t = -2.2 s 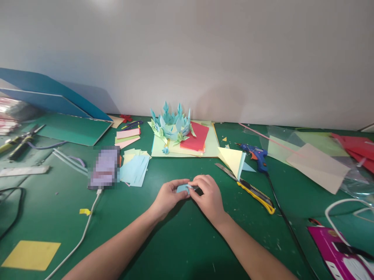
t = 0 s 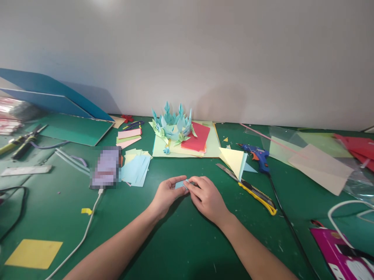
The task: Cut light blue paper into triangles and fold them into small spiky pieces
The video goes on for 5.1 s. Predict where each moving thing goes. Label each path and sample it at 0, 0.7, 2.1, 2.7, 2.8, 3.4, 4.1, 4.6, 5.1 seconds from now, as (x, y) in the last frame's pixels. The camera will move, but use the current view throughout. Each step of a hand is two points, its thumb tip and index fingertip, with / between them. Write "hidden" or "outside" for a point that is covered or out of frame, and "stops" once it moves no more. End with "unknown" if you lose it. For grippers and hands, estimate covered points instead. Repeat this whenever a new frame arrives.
folded light blue paper piece: (181, 185) (180, 185) (186, 187) (187, 189) (186, 188) (189, 192) (190, 192) (184, 181) (184, 180)
left hand: (192, 188)/(187, 178) (191, 188)/(186, 178) (190, 192)/(185, 182) (192, 190)/(186, 185) (191, 189)/(183, 184) (190, 189)/(184, 182) (190, 188)/(190, 186) (182, 178)/(177, 176) (183, 180)/(182, 176)
right hand: (191, 189)/(180, 183) (192, 189)/(180, 183) (192, 185)/(194, 189) (193, 185)/(196, 193) (192, 185)/(194, 192) (192, 185)/(194, 189) (192, 185)/(195, 192) (187, 192)/(192, 186) (192, 187)/(193, 189)

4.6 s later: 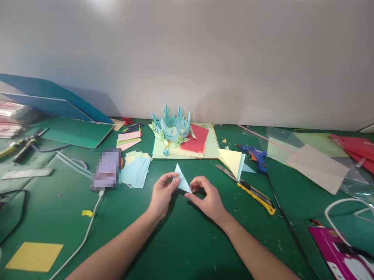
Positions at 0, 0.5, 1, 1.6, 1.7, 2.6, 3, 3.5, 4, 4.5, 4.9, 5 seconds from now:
folded light blue paper piece: (183, 182) (184, 180) (183, 181) (183, 181) (183, 181) (184, 182) (185, 181) (185, 182) (185, 182) (188, 186) stops
left hand: (182, 179)/(177, 177) (183, 181)/(181, 177) (185, 183)/(183, 177) (186, 186)/(186, 179) (186, 187)/(186, 179) (185, 189)/(189, 181) (184, 187)/(190, 182) (185, 186)/(189, 183) (187, 189)/(192, 184) (186, 189)/(193, 186) (188, 193)/(194, 186) (190, 196)/(193, 185)
right hand: (186, 192)/(191, 187) (191, 188)/(192, 189) (190, 189)/(190, 190) (191, 189)/(189, 190) (190, 189)/(189, 190) (191, 189)/(189, 192) (190, 190)/(189, 193) (190, 188)/(193, 192) stops

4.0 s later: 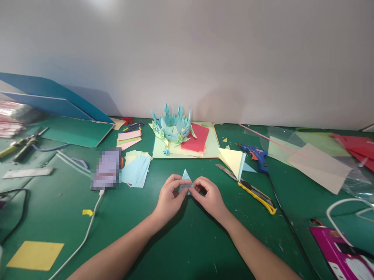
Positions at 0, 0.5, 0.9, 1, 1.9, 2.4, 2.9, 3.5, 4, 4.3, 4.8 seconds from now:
folded light blue paper piece: (186, 181) (188, 185) (190, 188) (189, 187) (189, 187) (188, 185) (191, 190) (186, 183) (189, 181) (188, 186) (189, 188)
left hand: (188, 188)/(192, 184) (187, 189)/(193, 186) (188, 192)/(195, 186) (191, 195)/(194, 185) (193, 195)/(195, 183) (194, 194)/(193, 182) (194, 194)/(195, 185) (193, 189)/(184, 183) (192, 192)/(189, 191) (184, 176)/(186, 181) (190, 183)/(187, 183)
right hand: (190, 187)/(195, 193) (191, 187)/(193, 189) (192, 187)/(194, 192) (192, 186)/(194, 191) (192, 186)/(195, 192) (191, 188)/(199, 198) (193, 187)/(203, 197) (192, 187)/(193, 191) (193, 185)/(195, 191) (196, 186)/(193, 188) (198, 182)/(196, 174)

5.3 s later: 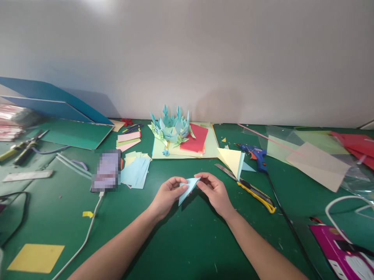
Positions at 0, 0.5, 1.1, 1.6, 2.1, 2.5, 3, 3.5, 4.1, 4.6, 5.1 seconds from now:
folded light blue paper piece: (189, 188) (190, 188) (188, 195) (187, 194) (187, 196) (188, 191) (186, 190) (185, 190) (181, 186) (180, 185) (184, 185)
left hand: (190, 185)/(186, 184) (192, 188)/(188, 178) (193, 186)/(190, 188) (191, 186)/(189, 188) (192, 189)/(186, 188) (194, 190)/(188, 190) (193, 192)/(190, 185) (194, 193)/(190, 185) (191, 189)/(186, 180) stops
right hand: (197, 182)/(195, 179) (199, 186)/(194, 185) (197, 188)/(192, 189) (196, 189)/(190, 190) (195, 187)/(189, 188) (197, 186)/(191, 187) (196, 186)/(191, 186) (195, 187)/(188, 187) (191, 189)/(183, 182) (195, 188)/(181, 179) (193, 186)/(188, 180)

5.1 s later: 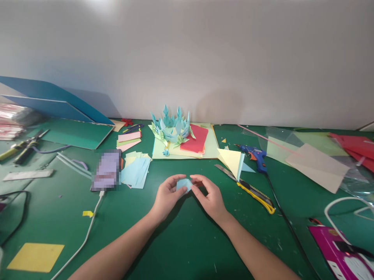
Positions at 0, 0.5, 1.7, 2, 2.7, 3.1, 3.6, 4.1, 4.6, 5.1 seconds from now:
left hand: (191, 187)/(185, 178) (193, 190)/(189, 184) (191, 189)/(185, 182) (189, 191)/(186, 183) (184, 194)/(189, 184) (186, 193)/(188, 183) (187, 194)/(189, 184) (189, 194)/(189, 184) (190, 190)/(187, 184) (191, 189)/(185, 185)
right hand: (193, 186)/(188, 180) (191, 186)/(194, 190) (191, 184)/(189, 181) (192, 185)/(188, 183) (188, 192)/(189, 193) (190, 188)/(188, 191) (191, 187)/(190, 192) (192, 188)/(193, 188) (190, 189)/(193, 185) (190, 189)/(193, 184)

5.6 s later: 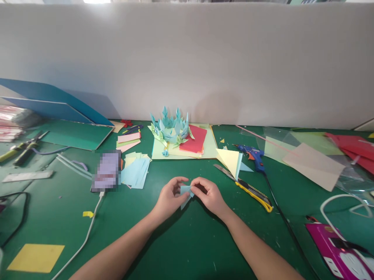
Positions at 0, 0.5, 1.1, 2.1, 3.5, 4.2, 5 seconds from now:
folded light blue paper piece: (186, 193) (185, 192) (184, 186) (182, 181) (183, 185) stops
left hand: (192, 192)/(187, 181) (190, 188)/(182, 181) (183, 180)/(176, 180) (184, 186)/(182, 178) (188, 190)/(186, 181) (189, 190)/(188, 182) (185, 191)/(191, 183)
right hand: (190, 187)/(192, 191) (189, 188)/(192, 192) (186, 199)/(193, 187) (188, 189)/(188, 193) stops

